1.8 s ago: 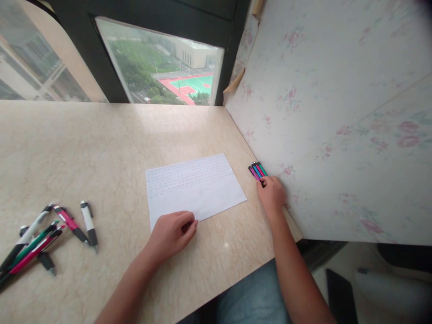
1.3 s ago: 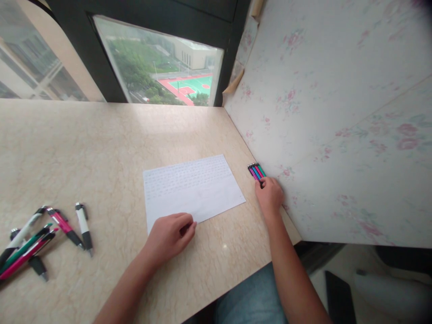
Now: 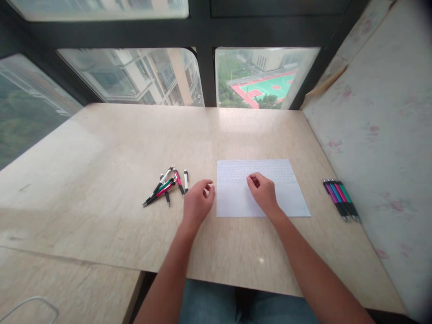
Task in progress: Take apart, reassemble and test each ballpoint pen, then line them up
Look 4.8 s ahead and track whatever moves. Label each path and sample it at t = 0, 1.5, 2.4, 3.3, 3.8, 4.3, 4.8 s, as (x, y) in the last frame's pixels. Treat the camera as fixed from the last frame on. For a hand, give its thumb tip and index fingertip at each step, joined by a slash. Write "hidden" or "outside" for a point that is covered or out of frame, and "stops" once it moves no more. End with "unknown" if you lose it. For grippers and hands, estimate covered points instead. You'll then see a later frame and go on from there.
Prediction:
white pen with black clip: (186, 180) (223, 177) (234, 175) (222, 183) stops
sheet of paper with writing: (259, 187) (259, 187) (249, 185) stops
left hand: (213, 187)/(213, 185) (224, 177)/(221, 178) (244, 196)/(242, 198) (237, 187)/(236, 186) (238, 187)/(237, 190) (237, 186)/(236, 188) (236, 185)/(235, 186)
right hand: (249, 178)/(247, 180) (258, 179)/(248, 189) (257, 179)/(252, 192) (251, 184)/(249, 196) (248, 186)/(245, 197) (249, 185)/(248, 197) (250, 185)/(249, 197)

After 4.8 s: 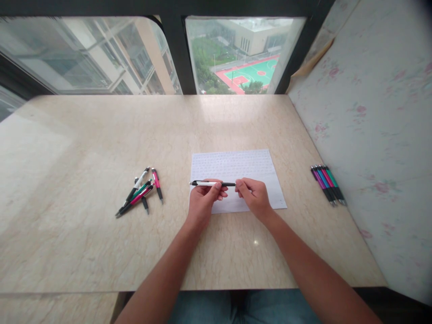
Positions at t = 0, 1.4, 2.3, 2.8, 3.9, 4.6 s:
white pen with black clip: (209, 184) (207, 182) (197, 181) (198, 181) (196, 181) (202, 182)
black pen front barrel tube: hidden hidden hidden hidden (216, 178) (224, 181)
left hand: (222, 183)/(221, 184) (219, 182)/(219, 181) (207, 177)/(208, 178) (209, 178)/(210, 179) (206, 177)/(208, 178) (214, 180)/(215, 181)
right hand: (237, 181)/(237, 194) (236, 184)/(234, 183) (238, 179)/(234, 179) (232, 179)/(227, 174) (236, 177)/(235, 174) (233, 176)/(228, 185)

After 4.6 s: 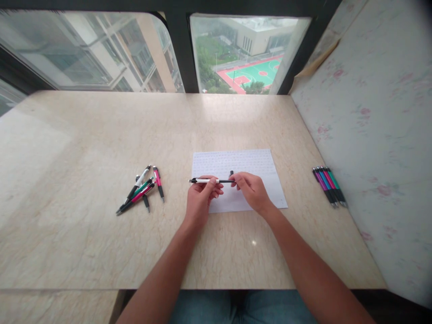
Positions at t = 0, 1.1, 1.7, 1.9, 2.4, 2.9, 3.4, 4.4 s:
left hand: (216, 179)/(217, 180) (217, 180)/(218, 182) (209, 177)/(216, 178) (208, 177)/(214, 180) (214, 177)/(219, 178) (215, 178)/(219, 179) (212, 177)/(216, 178) (211, 176)/(216, 177)
right hand: (236, 175)/(230, 184) (230, 188)/(232, 192) (229, 184)/(228, 195) (228, 186)/(228, 194) (234, 178)/(233, 190) (235, 177)/(233, 189) (234, 178)/(233, 187) (234, 179)/(233, 181)

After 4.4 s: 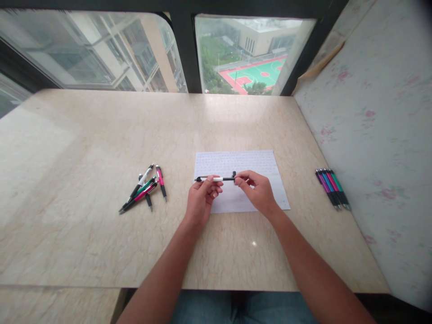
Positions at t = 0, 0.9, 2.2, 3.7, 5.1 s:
black pen front barrel tube: (229, 179) (245, 173) (236, 174) stops
thin pen ink refill: hidden (223, 176) (230, 180) (228, 178) (246, 179)
right hand: (237, 179)/(236, 181) (255, 174)/(254, 171) (238, 182)/(236, 182) (246, 177)/(241, 175) (250, 181)/(246, 182)

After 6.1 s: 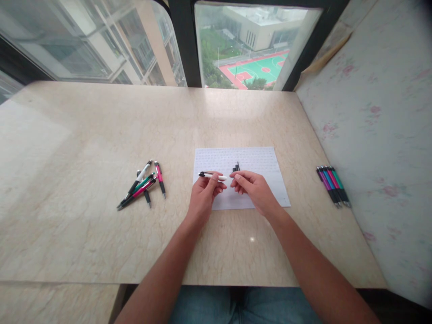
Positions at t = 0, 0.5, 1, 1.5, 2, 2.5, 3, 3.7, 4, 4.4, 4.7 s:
white pen with black clip: (211, 176) (216, 177) (214, 177) (214, 177) (216, 180) (221, 174) (249, 167) stops
left hand: (218, 174)/(221, 176) (223, 177)/(224, 179) (220, 176)/(222, 177) (219, 175)/(222, 177) (226, 182)/(225, 183) (226, 180)/(218, 176) (226, 180)/(225, 180) (232, 186)/(229, 188) (233, 198)/(227, 200) (241, 205)/(236, 211) (241, 205)/(235, 210)
right hand: (235, 176)/(230, 178) (231, 180)/(227, 180) (247, 171)/(244, 171) (247, 172)/(244, 171) (226, 183)/(224, 184) (224, 189)/(224, 190) (252, 177)/(254, 180) (231, 184)/(228, 187) (227, 193)/(223, 196) (229, 200)/(230, 204) (229, 199)/(231, 203)

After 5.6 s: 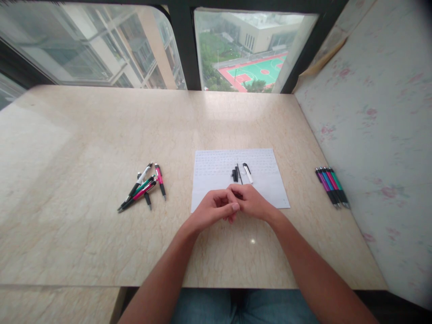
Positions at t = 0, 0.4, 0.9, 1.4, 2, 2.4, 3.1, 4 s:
white pen with black clip: (248, 173) (248, 173) (248, 172) (221, 179) (215, 180) stops
left hand: (241, 206)/(235, 212) (231, 188)/(228, 197) (229, 187)/(228, 185) (225, 181)/(225, 181) (222, 180)/(221, 188) (223, 180)/(222, 190) (220, 178)/(221, 183) (220, 177)/(221, 182)
right hand: (228, 200)/(229, 205) (252, 173)/(254, 177) (250, 179)/(254, 182) (231, 187)/(234, 188) (249, 173)/(243, 171) (247, 176)/(240, 173) (246, 175)/(243, 176) (231, 186)/(229, 185)

